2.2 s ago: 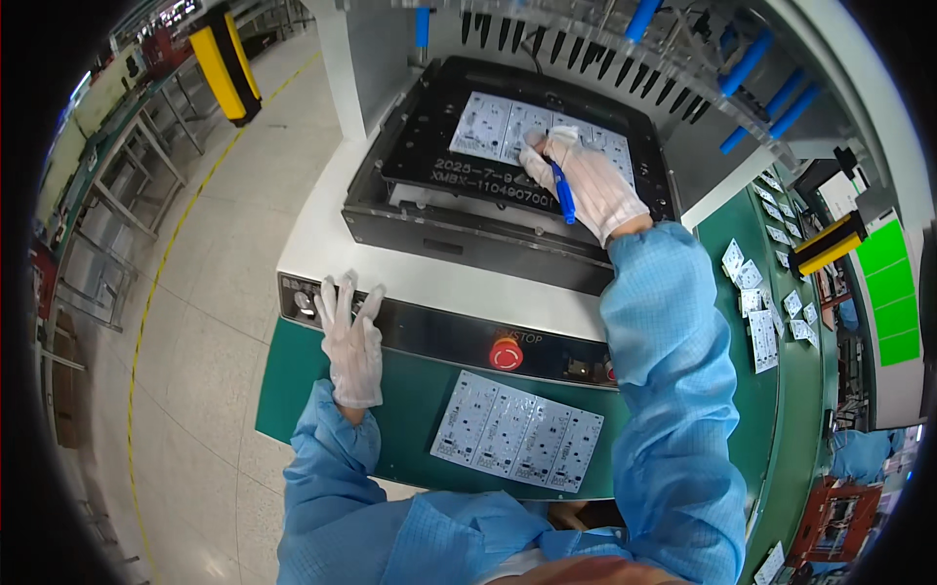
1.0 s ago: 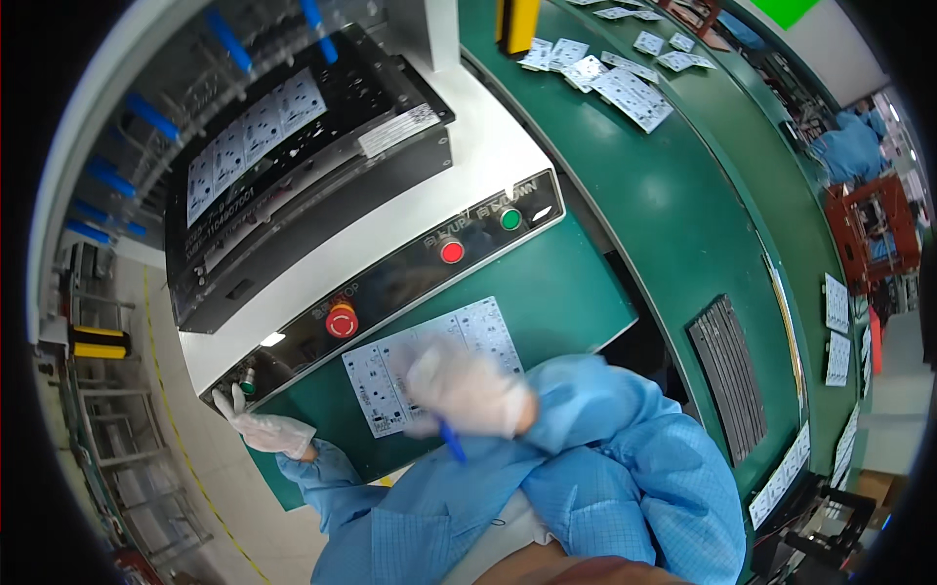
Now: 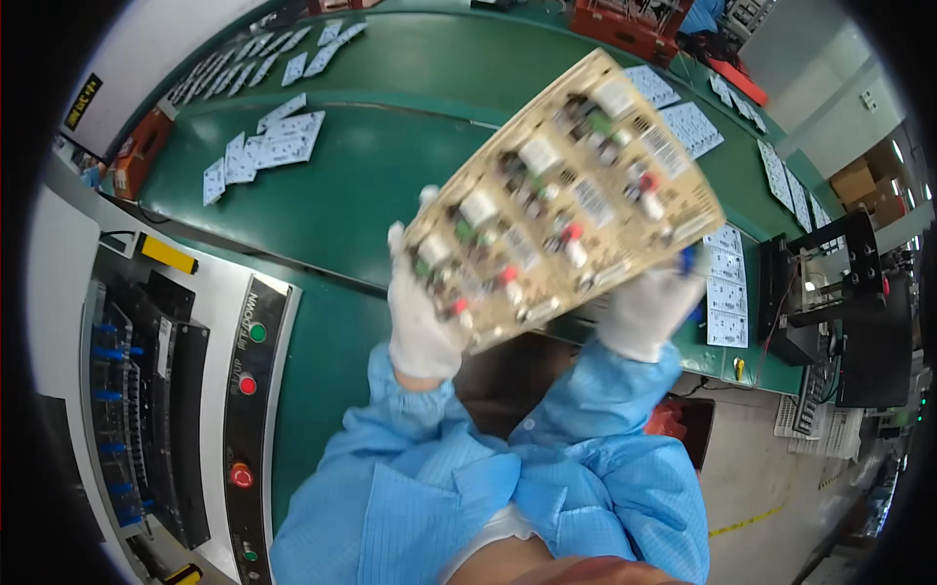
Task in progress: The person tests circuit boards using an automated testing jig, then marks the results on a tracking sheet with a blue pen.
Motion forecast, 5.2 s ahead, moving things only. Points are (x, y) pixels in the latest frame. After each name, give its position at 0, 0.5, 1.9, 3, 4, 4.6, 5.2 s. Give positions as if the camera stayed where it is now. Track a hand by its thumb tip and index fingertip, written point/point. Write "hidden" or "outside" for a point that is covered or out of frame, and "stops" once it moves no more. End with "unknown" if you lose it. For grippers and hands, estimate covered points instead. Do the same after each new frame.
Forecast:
blue pen: (690, 285) (644, 337) (723, 271) (709, 271) (593, 309) (684, 214) (448, 27)
four-board circuit panel: (559, 202) (615, 217) (578, 226) (568, 192) (533, 262) hidden hidden
pair of small circuit boards: hidden hidden hidden hidden hidden (419, 58) (389, 64)
small circuit board: hidden hidden hidden hidden hidden (619, 202) (443, 12)
small circuit board: hidden hidden hidden hidden hidden (646, 252) outside
left hand: (412, 239)/(440, 197) (506, 176)/(563, 163) (456, 154)/(514, 164) (455, 209)/(484, 202) (543, 269)/(486, 248) (416, 40)/(408, 51) (394, 80)/(396, 61)
right hand: (652, 250)/(689, 222) (608, 290)/(626, 296) (730, 224)/(698, 212) (694, 219)/(669, 200) (571, 287)/(599, 277) (660, 184)/(660, 188) (446, 10)/(456, 12)

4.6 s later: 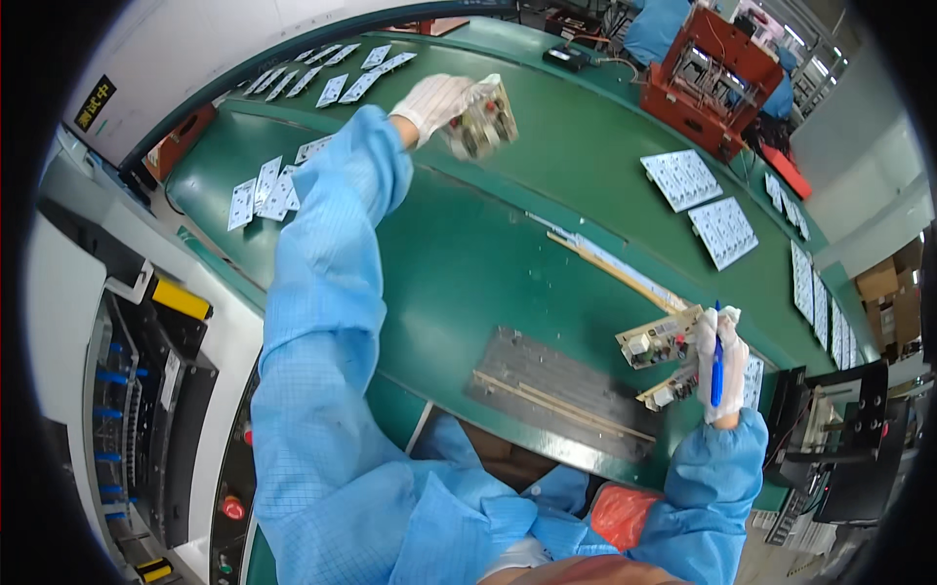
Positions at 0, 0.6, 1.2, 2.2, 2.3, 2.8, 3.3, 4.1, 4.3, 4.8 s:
blue pen: (717, 358) (518, 85) (614, 313) (637, 360) (610, 367) (617, 384) (646, 212) (627, 194) (625, 184) (627, 252)
four-board circuit panel: (681, 178) (681, 178) (681, 178) (681, 178) (681, 178) (681, 178) (672, 172) (588, 147) (591, 143) (528, 208)
pair of small circuit boards: (482, 118) (449, 113) (448, 111) (420, 102) stops
small circuit board: (659, 338) (515, 67) (446, 67) (446, 67) (442, 67) (423, 62) (433, 57) stops
small circuit board: (671, 388) (537, 49) (481, 74) stops
thin panel edge strips: (562, 407) (562, 407) (562, 407) (586, 285) (559, 254) (559, 254) (559, 254) (559, 254) (559, 254) hidden
left hand: (483, 100)/(472, 108) (451, 133)/(456, 110) (444, 103)/(441, 100) (444, 88)/(442, 64) (436, 86)/(433, 54) (420, 66)/(422, 45) (441, 51)/(435, 41) (331, 466)/(317, 437) (310, 508)/(278, 492) (301, 456)/(279, 441)
right hand: (703, 324)/(701, 325) (519, 66)/(529, 69) (575, 298)/(580, 273) (641, 356)/(646, 328) (605, 353)/(625, 327) (596, 381)/(614, 347) (649, 197)/(665, 202) (617, 185)/(632, 153) (617, 164)/(623, 151) (591, 225)/(591, 232)

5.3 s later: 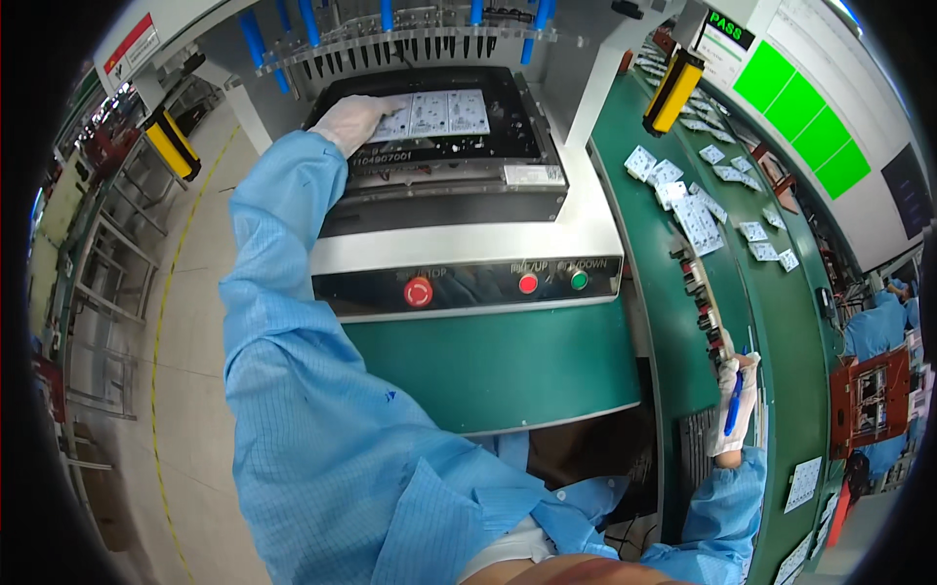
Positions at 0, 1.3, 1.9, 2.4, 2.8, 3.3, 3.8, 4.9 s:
blue pen: (733, 401) (479, 114) (424, 138) (586, 356) (437, 421) (632, 404) outside (720, 578)
four-board circuit panel: (422, 116) (448, 373) (448, 373) (448, 373) (448, 373) (570, 327) (770, 486) (745, 485)
four-board circuit panel: (703, 307) (404, 123) (410, 122) (417, 123) (417, 123) hidden hidden hidden
left hand: (402, 105)/(409, 95) (365, 342)/(354, 320) (306, 290)/(303, 267) (293, 315)/(295, 297) (280, 312)/(263, 289) (454, 338)/(478, 313) (767, 462)/(781, 448) (775, 412)/(774, 430)
right hand: (730, 362)/(724, 357) (447, 92)/(475, 91) (400, 123)/(420, 126) (592, 297)/(589, 310) (431, 382)/(431, 360) (625, 343)/(610, 334) outside (740, 552)/(734, 556)

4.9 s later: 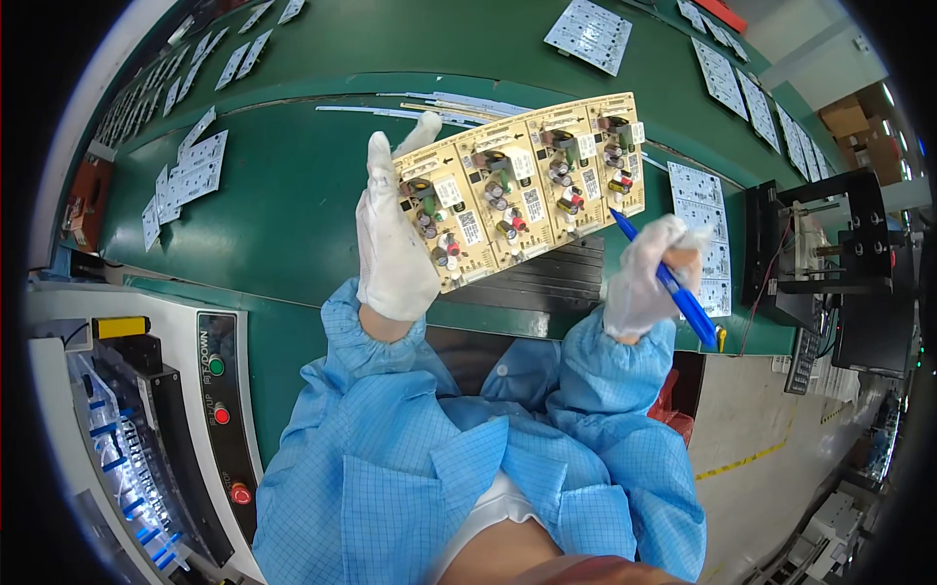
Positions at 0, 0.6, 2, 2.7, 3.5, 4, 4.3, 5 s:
blue pen: (665, 278) (724, 274) (705, 207) (559, 267) (661, 177) outside (334, 3) (580, 60)
four-board circuit panel: (520, 187) (505, 206) (473, 219) (447, 232) hidden hidden hidden hidden
four-board circuit panel: (589, 34) (589, 34) (589, 34) (589, 34) (589, 34) (589, 34) (589, 34) (542, 19)
pair of small circuit boards: hidden hidden hidden hidden (302, 48) (331, 39) (326, 41) (306, 38)
pair of small circuit boards: hidden hidden hidden hidden (597, 186) (435, 22) outside outside
left hand: (361, 158)/(434, 125) (345, 159)/(411, 139) (320, 213)/(378, 187) (433, 201)/(449, 139) (287, 44)/(284, 39) (339, 58)/(335, 37) (337, 59)/(336, 34) (333, 18)/outside
right hand: (645, 226)/(642, 240) (724, 221)/(708, 209) (683, 151)/(646, 149) (523, 239)/(539, 223) (625, 135)/(631, 138) outside outside (561, 45)/(581, 56)

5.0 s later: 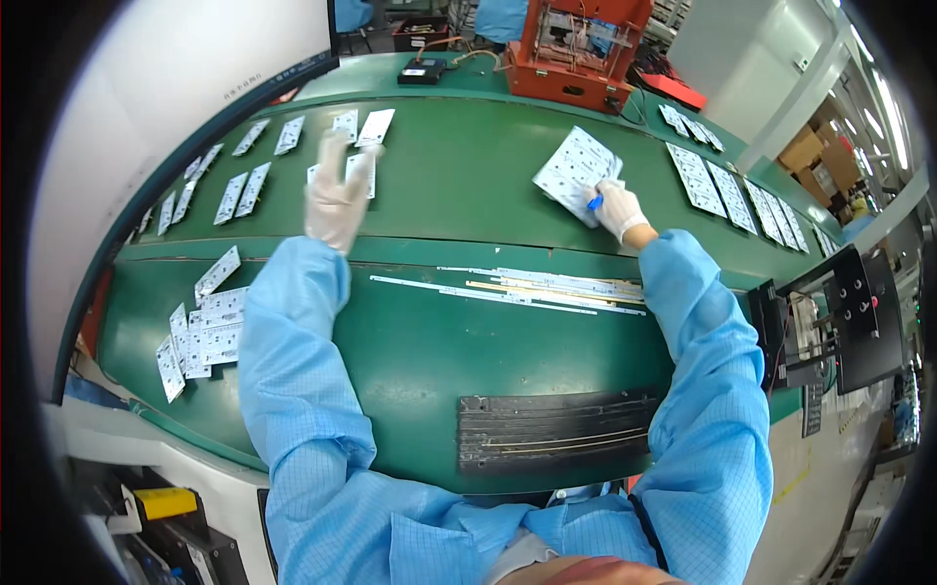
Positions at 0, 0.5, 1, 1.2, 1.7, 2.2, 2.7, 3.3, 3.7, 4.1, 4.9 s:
blue pen: (597, 202) (571, 206) (588, 203) (691, 230) (810, 469) (583, 389) (422, 367) (350, 518) (342, 520) (332, 513) (388, 523)
four-board circuit panel: (577, 174) (534, 178) (526, 167) (613, 158) (848, 338) (457, 322) (363, 348) (383, 349) stops
thin panel edge strips: (565, 442) (565, 442) (603, 430) (628, 418) (584, 311) hidden hidden hidden hidden hidden hidden
left hand: (375, 168)/(364, 135) (568, 464)/(573, 424) (611, 457)/(612, 411) (661, 435)/(651, 403) (608, 323)/(606, 309) (355, 489)/(357, 460) outside outside outside outside (326, 543)/(342, 526)
right hand: (581, 190)/(596, 196) (555, 204)/(554, 173) (578, 169)/(562, 172) (662, 202)/(646, 196) (822, 412)/(832, 392) (550, 370)/(543, 351) (379, 372)/(364, 343) (327, 528)/(323, 514) (321, 524)/(310, 508) (312, 520)/(305, 507) (356, 527)/(326, 524)

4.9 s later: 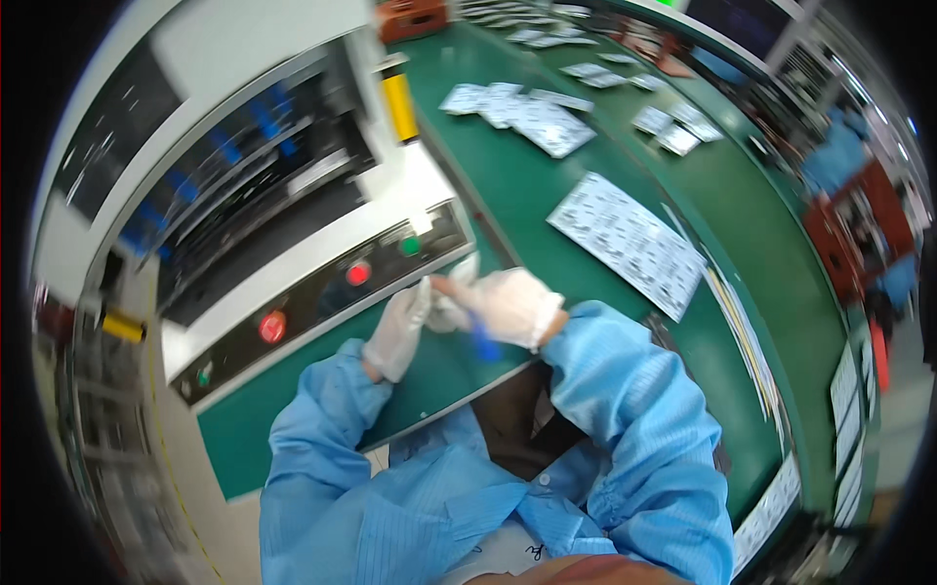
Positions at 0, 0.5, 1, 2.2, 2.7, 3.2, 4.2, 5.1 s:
blue pen: (480, 336) (431, 327) (430, 329) (507, 353) (520, 343) (522, 345) (520, 345) (515, 349)
left hand: (427, 286)/(445, 300) (429, 266)/(452, 262) (426, 268)/(449, 253) (450, 275)/(467, 305) (459, 277)/(478, 295) (461, 273)/(481, 300) (464, 287)/(476, 292) (456, 277)/(473, 303)
right hand: (458, 310)/(443, 281) (449, 316)/(444, 289) (452, 305)/(452, 290) (486, 285)/(491, 286) (501, 292)/(510, 298) (500, 294)/(507, 295) (500, 289)/(503, 297) (500, 286)/(512, 299)

